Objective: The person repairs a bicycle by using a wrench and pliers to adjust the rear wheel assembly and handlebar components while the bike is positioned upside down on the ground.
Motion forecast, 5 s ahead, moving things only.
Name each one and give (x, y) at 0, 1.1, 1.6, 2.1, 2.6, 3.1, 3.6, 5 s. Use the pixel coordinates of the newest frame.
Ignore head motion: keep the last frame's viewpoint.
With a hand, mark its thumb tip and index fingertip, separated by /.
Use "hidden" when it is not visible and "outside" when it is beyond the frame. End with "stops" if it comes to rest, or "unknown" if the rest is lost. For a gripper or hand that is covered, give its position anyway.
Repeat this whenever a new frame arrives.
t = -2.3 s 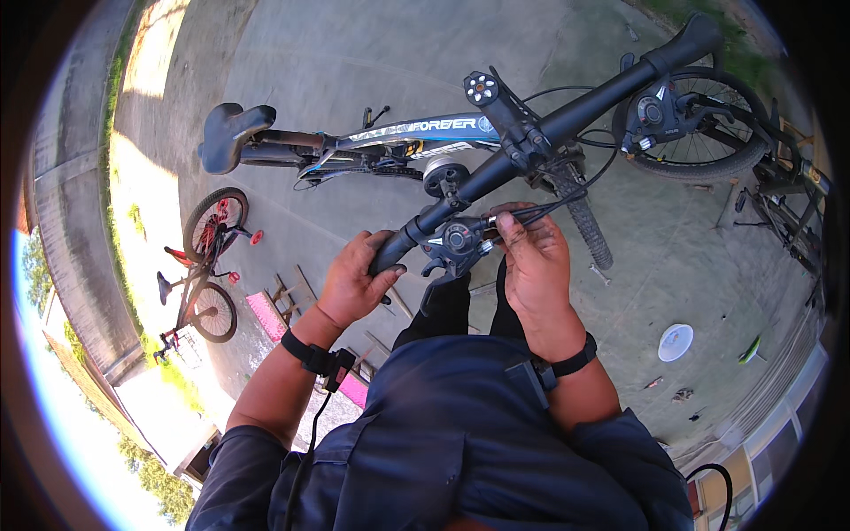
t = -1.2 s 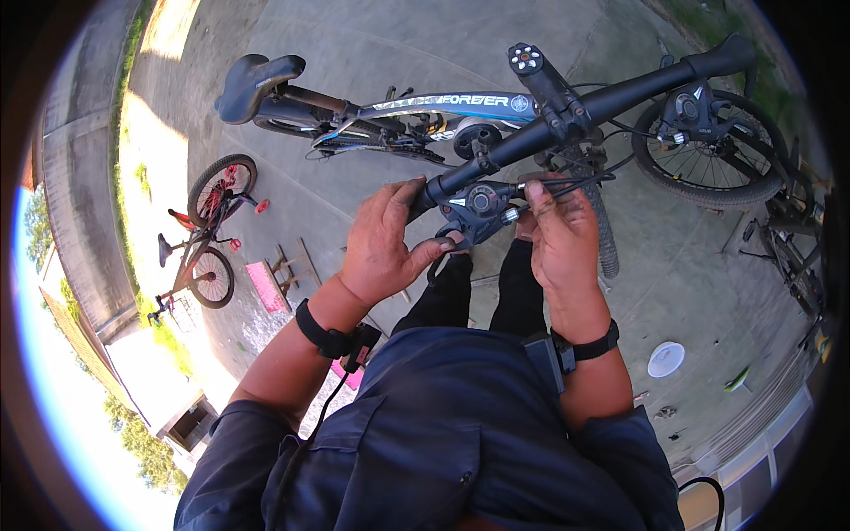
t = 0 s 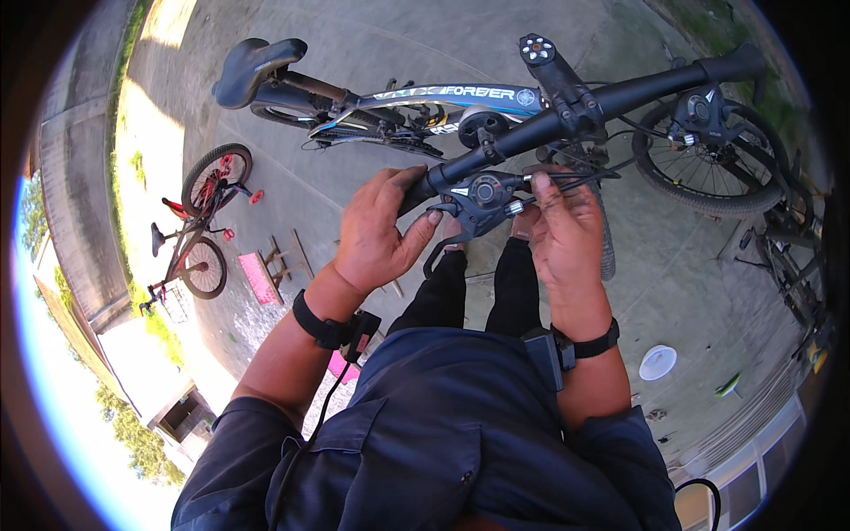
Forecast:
left hand: (437, 217)/(421, 172) (436, 195)/(423, 166) (443, 212)/(426, 160) (442, 197)/(424, 159) (444, 202)/(424, 157) (436, 187)/(424, 157) (433, 185)/(424, 155) (438, 202)/(420, 150)
right hand: (541, 178)/(534, 170) (548, 165)/(536, 159) (549, 168)/(542, 153) (550, 165)/(541, 151) (551, 159)/(541, 151) (558, 156)/(548, 148) (551, 156)/(541, 146) (561, 144)/(552, 141)

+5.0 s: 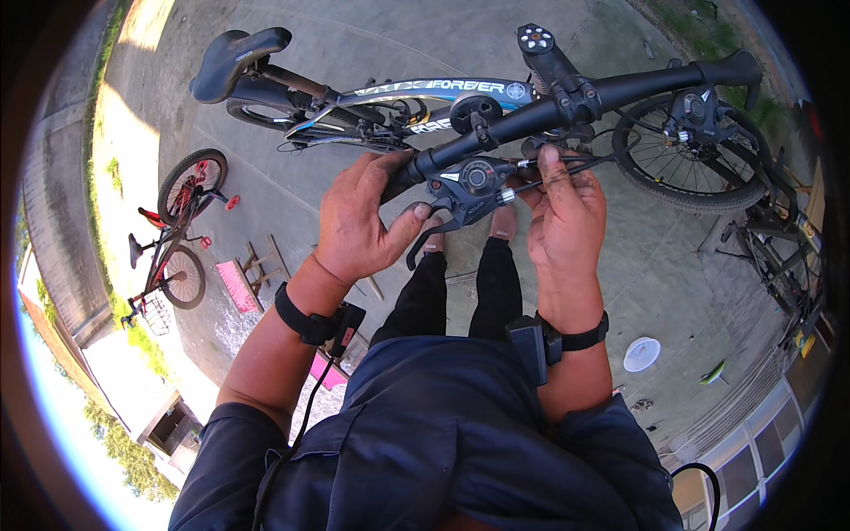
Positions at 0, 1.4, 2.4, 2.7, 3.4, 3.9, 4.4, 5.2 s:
left hand: (426, 211)/(406, 157) (426, 197)/(404, 148) (428, 195)/(402, 148) (434, 197)/(405, 149) (440, 197)/(405, 146) (438, 197)/(407, 147) stops
right hand: (553, 151)/(544, 147) (514, 177)/(508, 154) (555, 208)/(563, 192) (528, 166)/(527, 156) (542, 163)/(530, 159) (519, 166)/(522, 172) (540, 171)/(536, 166) (545, 169)/(534, 162)

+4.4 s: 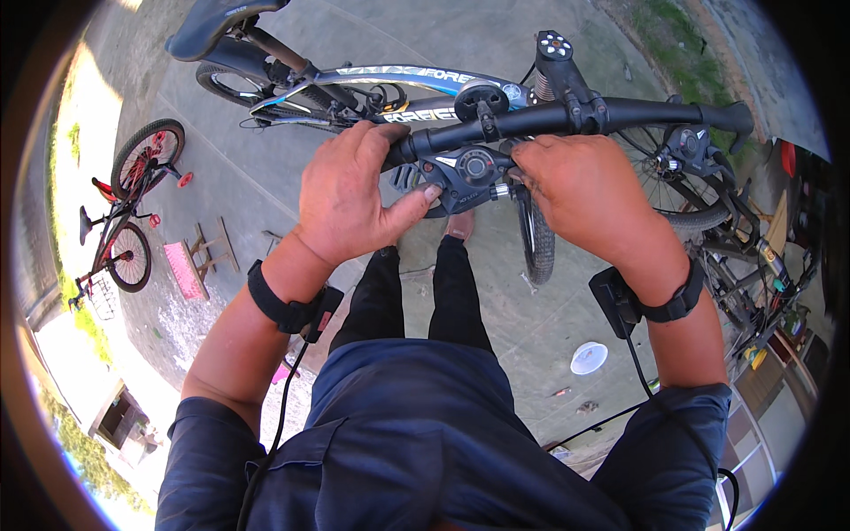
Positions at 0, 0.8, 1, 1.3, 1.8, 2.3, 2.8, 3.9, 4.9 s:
blue and silver Forever mountain bike: (481, 85) (486, 87) (486, 87) (486, 89) (485, 87) (486, 96) (475, 91) (471, 88) (463, 84)
left hand: (424, 190)/(400, 131) (427, 185)/(398, 129) (426, 182)/(395, 128) (426, 180)/(395, 128) (427, 175)/(398, 119) (406, 178)/(393, 112) (393, 153)/(388, 111) stops
right hand: (537, 177)/(534, 171) (546, 176)/(538, 168) (548, 171)/(538, 165) (545, 169)/(537, 164) (549, 169)/(535, 150) (612, 242)/(617, 222) (557, 280)/(560, 266) (545, 275)/(549, 260) (537, 268)/(542, 253)

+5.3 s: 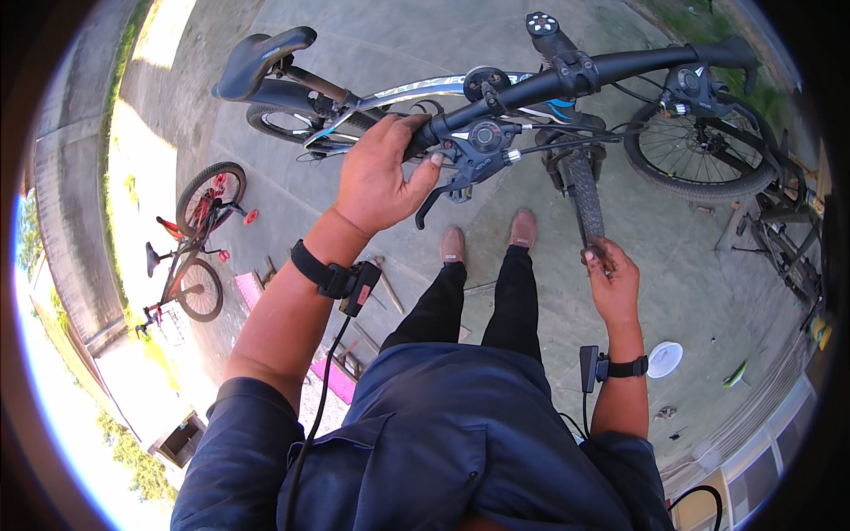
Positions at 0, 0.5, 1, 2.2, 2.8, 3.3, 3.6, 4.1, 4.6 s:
blue and silver Forever mountain bike: (478, 85) (478, 86) (480, 87) (482, 85) (483, 86) (484, 85) (482, 86) (477, 84) (439, 90)
left hand: (437, 157)/(424, 121) (443, 203)/(431, 106) (431, 188)/(438, 110) (430, 176)/(434, 116) (449, 187)/(431, 109) (438, 181)/(437, 115) (462, 191)/(438, 111) (447, 160)/(430, 118) (351, 183)/(350, 176)
right hand: (590, 256)/(592, 241) (589, 256)/(590, 239) (587, 253)/(587, 238) (585, 243)/(585, 228) (574, 243)/(573, 225) (574, 243)/(571, 226) (570, 241)/(569, 224) (541, 217)/(538, 185) (530, 153)/(480, 127)

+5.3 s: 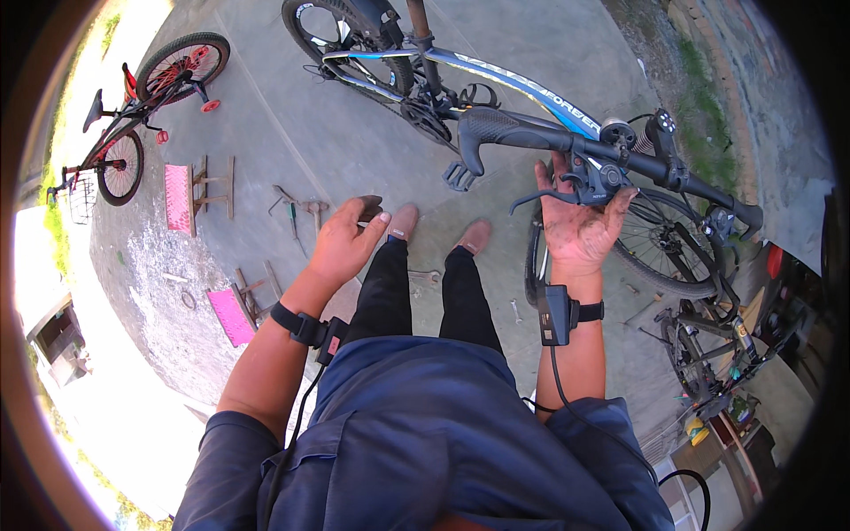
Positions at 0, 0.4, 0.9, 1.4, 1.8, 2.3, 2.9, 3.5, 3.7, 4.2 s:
blue and silver Forever mountain bike: (555, 105) (555, 106) (550, 104) (573, 113) (577, 112) (585, 108) (595, 114) (610, 121) (612, 124) (615, 127)
left hand: (385, 217)/(375, 203) (390, 229)/(380, 214) (354, 261)/(345, 245) (301, 256)/(299, 241) (355, 234)/(350, 215) (495, 123)/(490, 96) (500, 122)/(497, 110) (586, 219)/(598, 139) (578, 213)/(593, 138) (575, 213)/(593, 137)
right hand: (640, 190)/(599, 151) (641, 187)/(595, 144) (637, 186)/(599, 145) (624, 179)/(575, 150) (617, 180)/(572, 157) (621, 186)/(585, 161) (643, 202)/(623, 191) (639, 201)/(624, 188) (638, 198)/(622, 187) (636, 187)/(620, 178)

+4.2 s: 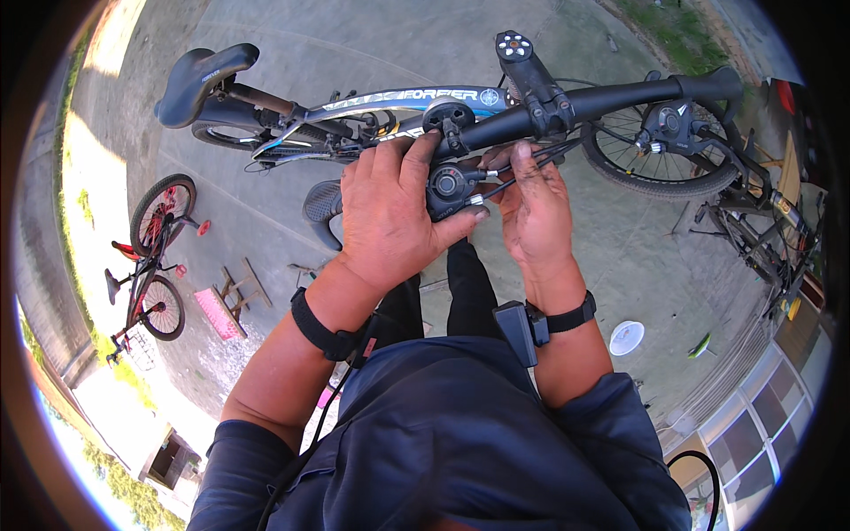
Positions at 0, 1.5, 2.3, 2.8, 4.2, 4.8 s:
blue and silver Forever mountain bike: (458, 97) (456, 95) (446, 94) (449, 93) (444, 92) (396, 102)
left hand: (469, 216)/(433, 133) (382, 224)/(342, 169) (378, 215)/(346, 170) (376, 211)/(346, 170) (374, 206)/(347, 168) (370, 222)/(317, 175)
right hand: (527, 145)/(501, 148) (419, 202)/(401, 183) (428, 206)/(421, 164) (425, 198)/(418, 176) (428, 201)/(423, 179) (460, 194)/(460, 153)

